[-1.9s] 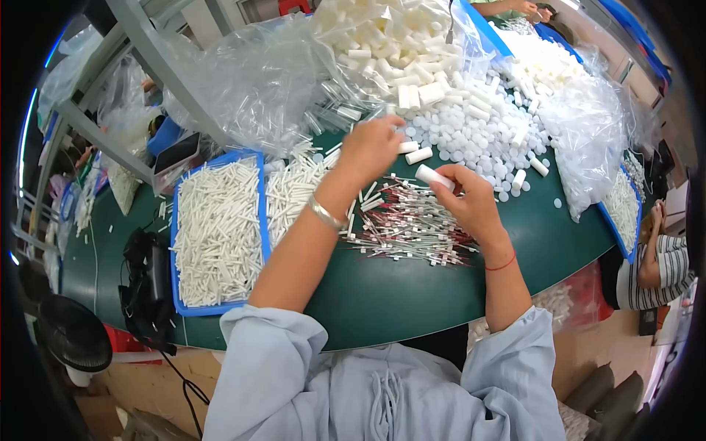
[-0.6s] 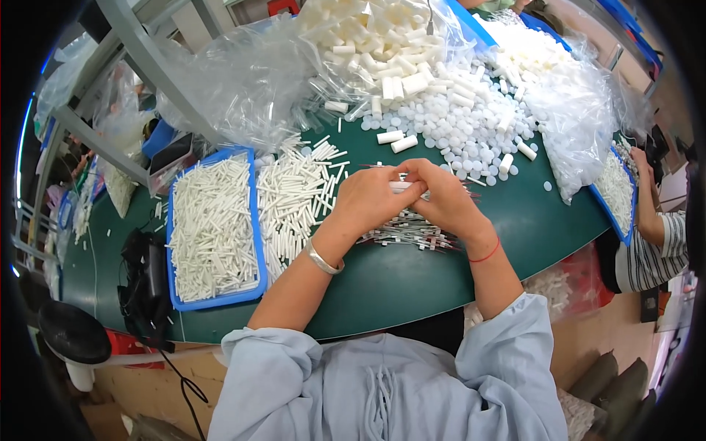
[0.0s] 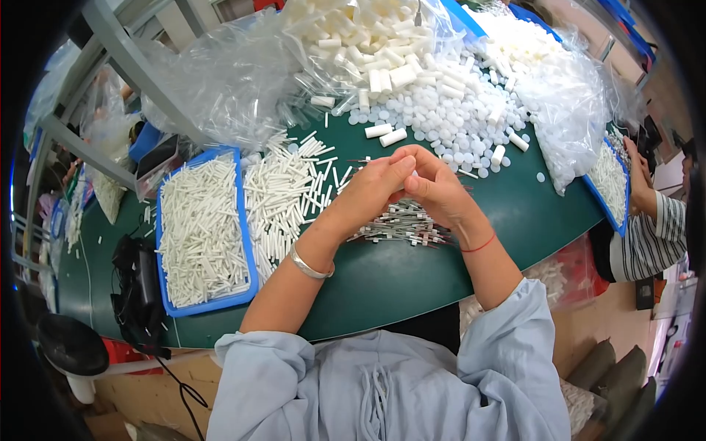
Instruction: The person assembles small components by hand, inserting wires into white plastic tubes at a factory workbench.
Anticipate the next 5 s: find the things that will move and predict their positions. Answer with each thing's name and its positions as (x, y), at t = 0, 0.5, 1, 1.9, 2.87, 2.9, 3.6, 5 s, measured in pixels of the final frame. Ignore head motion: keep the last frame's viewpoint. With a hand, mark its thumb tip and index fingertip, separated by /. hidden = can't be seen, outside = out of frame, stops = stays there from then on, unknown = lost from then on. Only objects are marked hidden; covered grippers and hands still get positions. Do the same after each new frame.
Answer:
white foam cylinder: (397, 177) (407, 178) (397, 182) (485, 323) hidden hidden hidden hidden
thin wire with white plug: hidden hidden hidden hidden hidden hidden (418, 150) (410, 179)
thin white sleeve: hidden hidden hidden hidden hidden hidden (379, 165) (402, 179)
clear plastic tube: (398, 180) (407, 178) (397, 182) (485, 323) hidden hidden hidden hidden
left hand: (409, 158)/(410, 191) (400, 160)/(410, 191) (396, 145)/(409, 180) (486, 300)/(478, 314) (356, 157)/(354, 154) (344, 151)/(343, 149) (383, 170)/(383, 162) (404, 187)/(403, 186)
right hand: (406, 180)/(392, 162) (405, 177)/(385, 164) (414, 157)/(385, 142) (477, 337)/(497, 306) (392, 155)/(395, 158) (385, 155)/(388, 158) (416, 146)/(413, 131) (419, 179)/(415, 174)

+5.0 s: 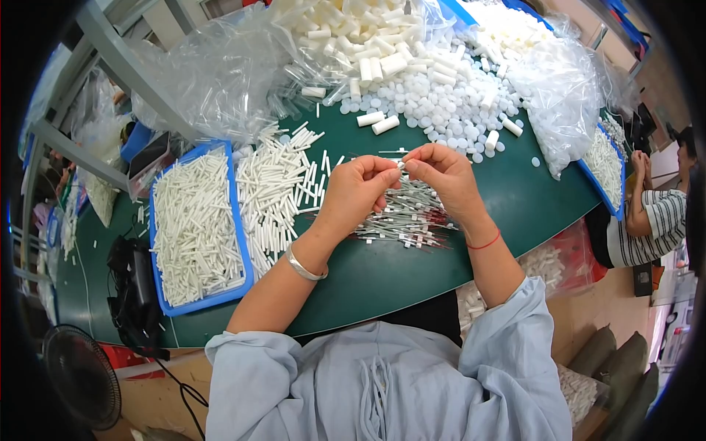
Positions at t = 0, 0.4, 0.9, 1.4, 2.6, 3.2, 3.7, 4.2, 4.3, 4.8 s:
thin wire with white plug: (403, 164) (408, 159) (453, 138) (429, 141) (428, 141) (425, 150) (415, 154) (422, 151) (430, 147) (435, 139)
thin white sleeve: (395, 165) (401, 163) (451, 146) hidden (438, 146) (440, 155) (427, 157) hidden hidden hidden
translucent round cap: hidden hidden hidden (418, 139) (404, 132) (406, 145) (410, 154) hidden hidden hidden
left hand: (397, 172)/(396, 173) (401, 163)/(405, 174) (400, 108)/(397, 100) (422, 143)/(420, 130) (400, 129)/(408, 123) (404, 138)/(405, 135) (408, 149)/(408, 148) (421, 156)/(415, 149) (428, 153)/(422, 144) (375, 125)/(366, 124)
right hand: (412, 164)/(408, 159) (412, 169)/(405, 162) (456, 128)/(448, 131) (437, 139)/(429, 135) (434, 146)/(431, 145) (426, 154)/(428, 146) (422, 157)/(424, 155) (426, 157)/(424, 158) (432, 151)/(429, 155) (456, 136)/(451, 140)

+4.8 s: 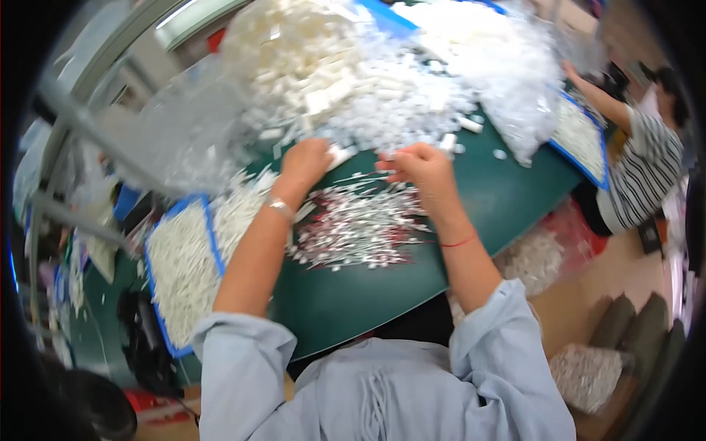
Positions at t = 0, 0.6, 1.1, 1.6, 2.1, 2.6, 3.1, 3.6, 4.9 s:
white foam cylinder: (330, 152) (334, 157) (352, 178) (348, 177) (351, 186) (359, 191) (352, 184) (378, 153) hidden
thin wire with white plug: (376, 161) (381, 151) (367, 164) (361, 167) hidden hidden hidden hidden hidden
translucent round cap: hidden hidden (356, 156) (350, 166) (346, 170) (342, 174) (337, 179) (361, 144) hidden
clear plastic tube: hidden hidden hidden hidden hidden hidden (285, 132) (352, 156) hidden
left hand: (328, 156)/(321, 157) (335, 157)/(338, 157) (342, 170)/(354, 167) (351, 176)/(357, 172) (351, 186)/(353, 177) (362, 175)/(358, 165) (288, 138)/(279, 127) (360, 165)/(360, 150) (348, 165)/(346, 183)
right hand: (396, 153)/(393, 158) (383, 150)/(384, 153) (365, 170)/(364, 160) (363, 174)/(366, 169) (372, 185)/(369, 180) (362, 200)/(360, 178) (354, 195)/(356, 179) (374, 158)/(372, 146) (351, 189)/(354, 160)

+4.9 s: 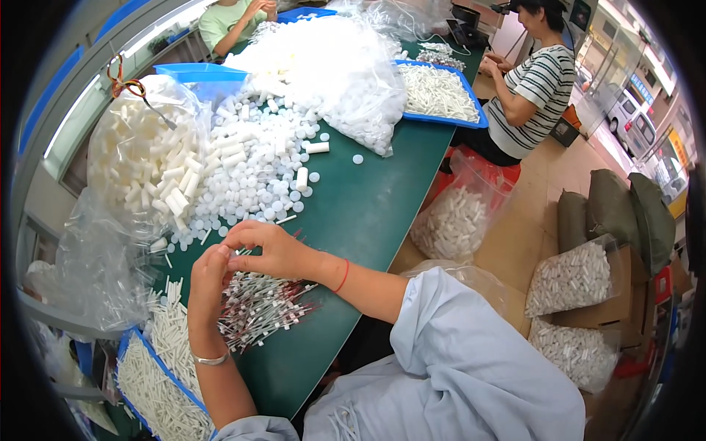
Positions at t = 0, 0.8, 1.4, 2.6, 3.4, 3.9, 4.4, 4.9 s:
white foam cylinder: hidden (232, 271) (234, 266) (245, 260) (234, 254) (246, 263) (437, 300) hidden
translucent round cap: hidden hidden hidden (245, 248) (227, 236) (236, 243) hidden hidden
clear plastic tube: hidden (232, 271) (234, 266) (245, 260) (234, 254) (246, 263) (437, 300) hidden
left hand: (222, 247)/(230, 262) (221, 241)/(241, 261) (225, 242)/(243, 260) (232, 240)/(253, 262) (215, 230)/(242, 249) (230, 233)/(253, 250) (293, 255)/(323, 257) (314, 313)/(293, 275)
right hand: (234, 267)/(224, 240) (235, 265)/(221, 255) (235, 264)/(227, 254) (244, 230)/(221, 243) (242, 243)/(225, 219) (257, 281)/(230, 241) (437, 312)/(435, 286) (405, 256)/(396, 239)

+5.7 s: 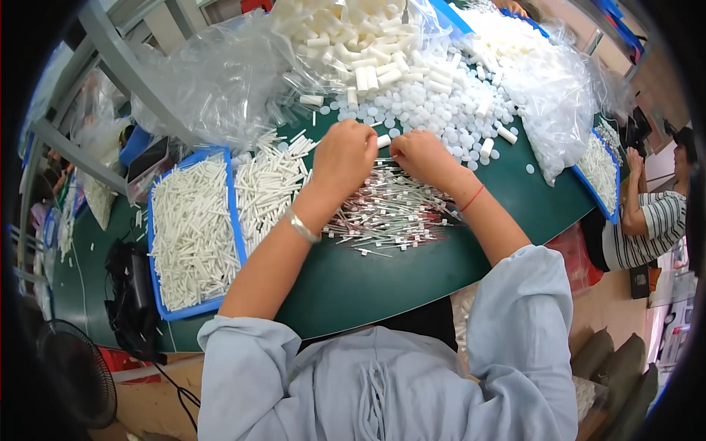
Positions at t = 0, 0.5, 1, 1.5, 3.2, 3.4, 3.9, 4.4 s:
thin wire with white plug: hidden (423, 142) (429, 145) (413, 132) (434, 126) (429, 127) stops
thin white sleeve: (375, 126) (375, 126) (378, 129) (405, 129) (457, 122) (453, 123) stops
left hand: (375, 140)/(371, 139) (349, 134)/(345, 129) (373, 133)/(372, 126) (400, 136)/(401, 133) (409, 140)/(404, 130) (408, 139)/(406, 126) stops
right hand: (398, 156)/(399, 158) (416, 144)/(412, 140) (430, 132)/(426, 129) (426, 139)/(421, 132) (442, 127)/(435, 121) (437, 130)/(431, 122) stops

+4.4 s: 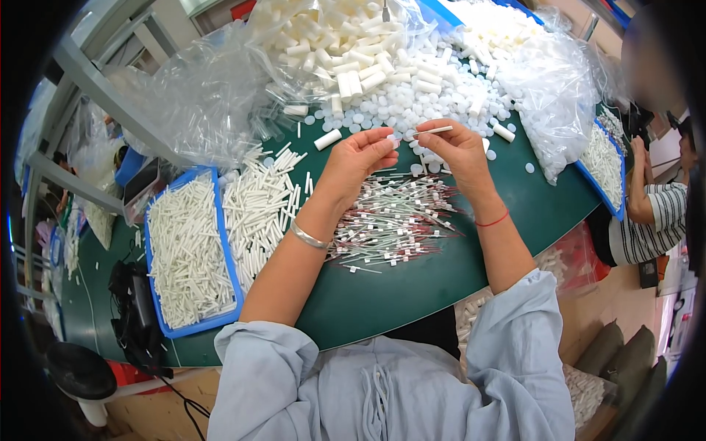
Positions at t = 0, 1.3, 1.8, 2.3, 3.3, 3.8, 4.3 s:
white foam cylinder: (328, 139) (328, 139) (349, 126) (396, 155) (386, 175) (393, 162) (393, 163)
thin wire with white plug: (415, 135) (409, 140) (430, 130) (406, 141) hidden hidden hidden
left hand: (390, 142)/(392, 133) (404, 143)/(402, 138) (350, 132)/(344, 127) (392, 150)/(399, 149) (390, 168)/(380, 151) (255, 111)/(231, 105) (246, 96)/(229, 96)
right hand: (422, 138)/(419, 130) (416, 142)/(409, 140) (435, 124)/(427, 126) (409, 147)/(405, 139) (393, 185)/(384, 161) (399, 173)/(403, 157) (400, 176)/(404, 159)

